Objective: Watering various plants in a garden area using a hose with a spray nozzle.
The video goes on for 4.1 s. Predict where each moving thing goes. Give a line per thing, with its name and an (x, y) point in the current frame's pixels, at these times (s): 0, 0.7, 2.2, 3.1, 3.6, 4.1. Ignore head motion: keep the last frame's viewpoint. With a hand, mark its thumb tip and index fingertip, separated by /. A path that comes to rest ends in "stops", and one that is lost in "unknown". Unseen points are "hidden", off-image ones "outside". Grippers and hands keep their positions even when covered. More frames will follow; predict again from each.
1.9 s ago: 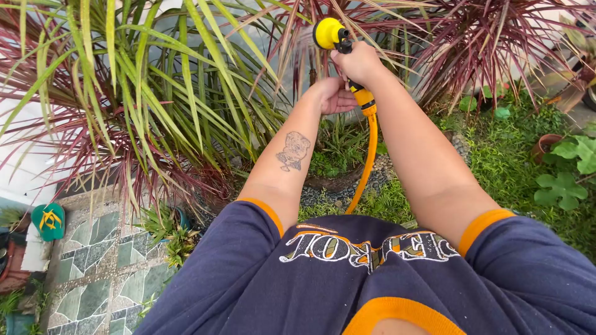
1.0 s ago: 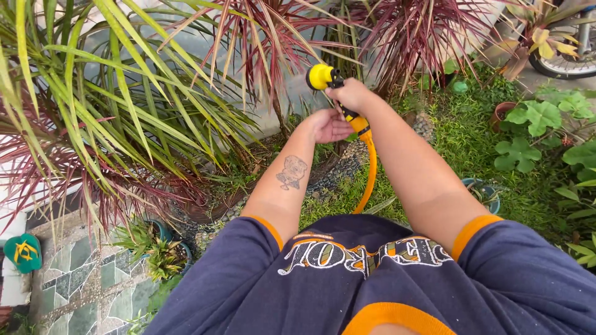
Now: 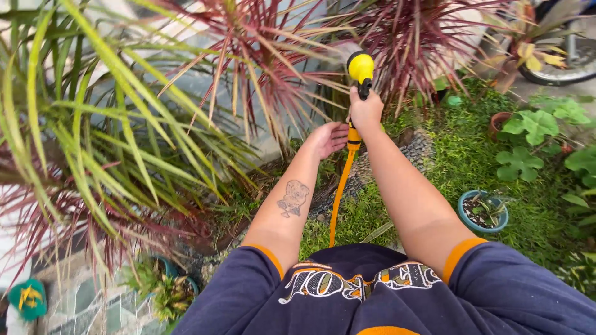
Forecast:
orange garden hose with yellow spray nozzle: (362, 88) (390, 72) (372, 134) (372, 110) (460, 44) (471, 44)
left hand: (339, 122)/(349, 127) (374, 106)/(380, 113) (361, 168)/(368, 176) (348, 151)/(356, 158) (393, 79)/(401, 88) (419, 87)/(423, 102)
right hand: (352, 86)/(352, 99) (378, 75)/(380, 84) (363, 135)/(365, 145) (362, 109)/(361, 121) (444, 33)/(439, 43) (454, 40)/(449, 60)

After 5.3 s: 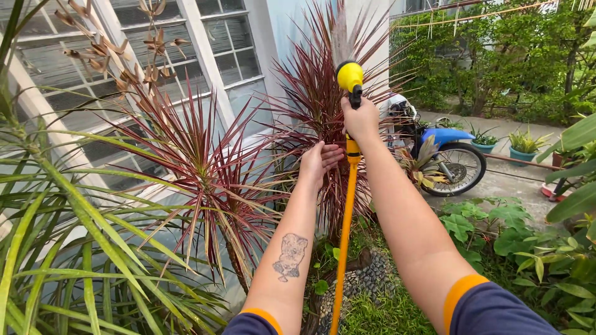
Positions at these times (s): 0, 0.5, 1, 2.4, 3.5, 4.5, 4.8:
orange garden hose with yellow spray nozzle: (355, 97) (392, 105) (377, 138) (396, 230) (444, 239) (409, 230) (416, 224)
left hand: (320, 142)/(337, 146) (341, 151)/(356, 157) (357, 161)/(366, 168) (372, 251)/(374, 256) (380, 260)/(384, 281) (365, 265)/(371, 284) (368, 258)/(372, 277)
right hand: (343, 98)/(347, 111) (378, 101)/(377, 112) (366, 136)/(366, 147) (390, 226)/(388, 234) (445, 235)/(432, 239) (408, 225)/(402, 231) (415, 219)/(407, 226)

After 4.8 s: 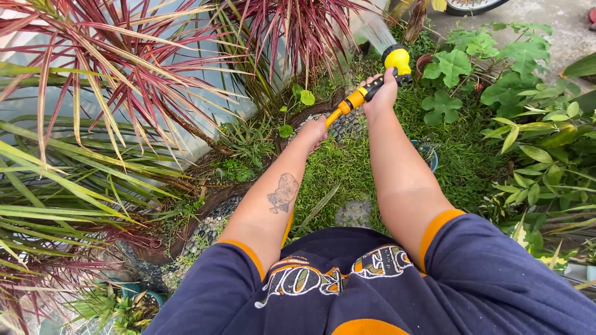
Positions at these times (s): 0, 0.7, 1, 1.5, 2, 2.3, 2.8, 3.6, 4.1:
orange garden hose with yellow spray nozzle: (392, 74) (321, 111) (315, 112) (436, 171) (446, 184) (439, 182) (433, 160) (410, 100) (442, 115)
left hand: (323, 116)/(324, 137) (289, 163)/(287, 182) (276, 165)/(269, 187) (353, 195)/(353, 209) (375, 198)/(377, 206) (371, 193)/(373, 201) (369, 184)/(371, 194) (351, 174)/(356, 189) (357, 161)/(363, 168)
right hand: (393, 67)/(379, 77) (319, 105)/(314, 110) (312, 106)/(308, 112) (434, 162)/(426, 170) (436, 177)/(431, 187) (430, 177)/(425, 185) (424, 154)/(420, 163) (398, 94)/(394, 108) (431, 108)/(424, 117)

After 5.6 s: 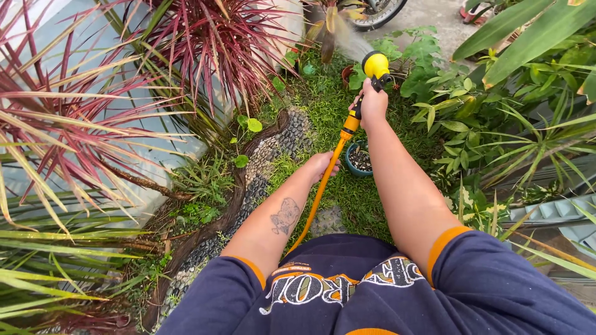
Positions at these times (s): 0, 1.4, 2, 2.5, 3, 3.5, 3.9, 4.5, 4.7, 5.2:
orange garden hose with yellow spray nozzle: (377, 82) (400, 86) (437, 90) (457, 109) (460, 123) (443, 123) (467, 111) (472, 89) (472, 82) (468, 88)
left hand: (332, 152)/(339, 162) (344, 154)/(348, 159) (354, 149)/(357, 154) (367, 150)/(373, 156) (373, 148)/(378, 156) (391, 149)/(393, 156) (388, 148)/(392, 157) (384, 146)/(389, 154) stops
right hand: (367, 78)/(364, 90) (390, 83)/(388, 92) (427, 84)/(422, 97) (448, 103)/(442, 111) (451, 118)/(444, 127) (433, 119)/(430, 129) (456, 104)/(450, 113) (459, 82)/(451, 90) (460, 76)/(453, 87) (455, 83)/(451, 93)

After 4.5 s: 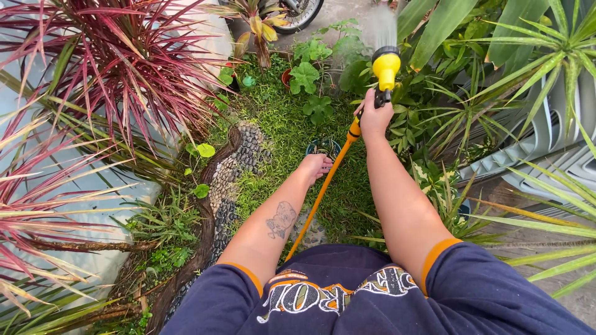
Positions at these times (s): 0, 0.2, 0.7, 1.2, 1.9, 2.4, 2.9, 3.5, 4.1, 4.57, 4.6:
orange garden hose with yellow spray nozzle: (383, 92) (381, 86) (380, 92) (370, 98) (345, 99) (308, 85) (309, 90) (396, 154) (388, 166) (370, 171) (362, 171)
left hand: (325, 156)/(332, 162) (325, 156)/(332, 162) (324, 156)/(332, 163) (326, 157)/(334, 163) (320, 157)/(326, 163) (301, 152)/(308, 157) (302, 155)/(310, 160) (326, 167)/(333, 174) (340, 185)/(346, 191) (328, 197)/(334, 205) (326, 197)/(332, 206)
right hand: (370, 88)/(366, 96) (370, 83)/(367, 93) (368, 89)/(367, 99) (358, 97)/(358, 108) (334, 99)/(333, 109) (296, 87)/(300, 99) (298, 93)/(301, 104) (386, 154)/(386, 160) (381, 164)/(380, 170) (365, 167)/(363, 172) (358, 166)/(355, 171)

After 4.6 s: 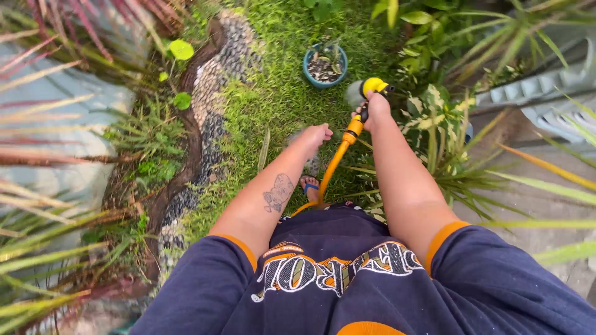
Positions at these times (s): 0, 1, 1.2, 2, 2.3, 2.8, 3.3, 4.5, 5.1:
orange garden hose with yellow spray nozzle: (373, 97) (170, 129) (169, 133) (246, 193) (255, 194) (197, 191) (174, 204) (262, 281) (251, 280)
left hand: (327, 124)/(332, 134) (201, 254)/(229, 268) (140, 285)/(165, 287) (161, 324)/outside (162, 310)/(163, 324) (189, 233)/(212, 258) (167, 222)/(195, 230) (233, 300)/outside (218, 305)/outside
right hand: (369, 90)/(365, 96) (169, 115)/(172, 123) (179, 103)/(178, 108) (258, 167)/(260, 169) (257, 178)/(259, 179) (196, 183)/(200, 185) (160, 211)/(167, 216) (255, 277)/(256, 279) (248, 271)/(248, 273)

